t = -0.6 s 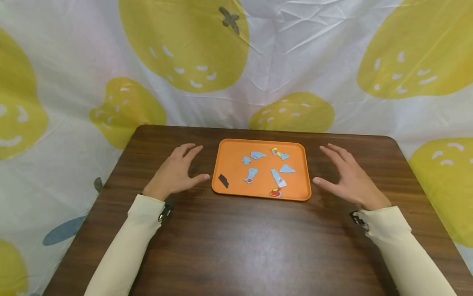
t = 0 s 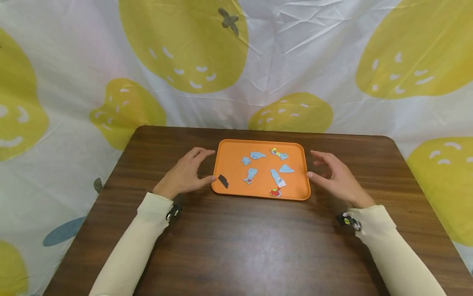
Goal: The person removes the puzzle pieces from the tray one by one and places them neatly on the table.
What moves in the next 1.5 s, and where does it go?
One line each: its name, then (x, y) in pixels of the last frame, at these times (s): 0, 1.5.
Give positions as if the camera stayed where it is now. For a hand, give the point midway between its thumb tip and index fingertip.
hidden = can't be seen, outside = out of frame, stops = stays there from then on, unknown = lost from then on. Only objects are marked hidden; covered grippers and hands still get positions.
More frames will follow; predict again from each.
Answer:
left hand: (219, 164) (231, 180)
right hand: (307, 162) (300, 169)

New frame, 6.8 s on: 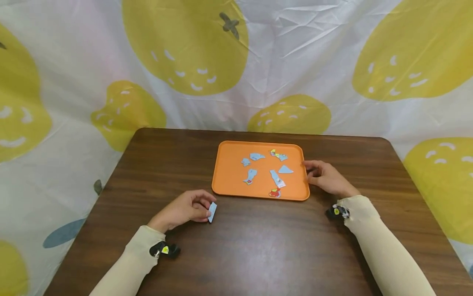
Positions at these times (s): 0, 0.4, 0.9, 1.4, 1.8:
left hand: (218, 204) (214, 208) (212, 205) (211, 201) (215, 187)

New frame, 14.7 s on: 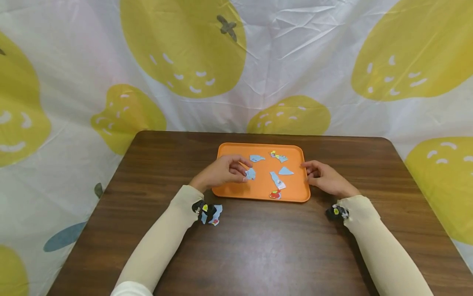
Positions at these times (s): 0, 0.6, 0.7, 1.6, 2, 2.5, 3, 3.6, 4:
small star-like blue puzzle piece: (250, 174) (243, 193) (242, 197) (231, 216) stops
left hand: (251, 173) (245, 190) (243, 194) (234, 212) (233, 212) (230, 199) (236, 183) (244, 167) (250, 156)

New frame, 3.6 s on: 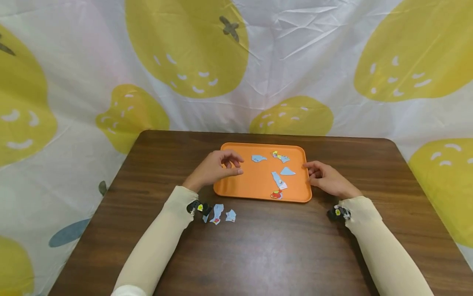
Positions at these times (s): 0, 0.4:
left hand: (245, 167) (252, 156)

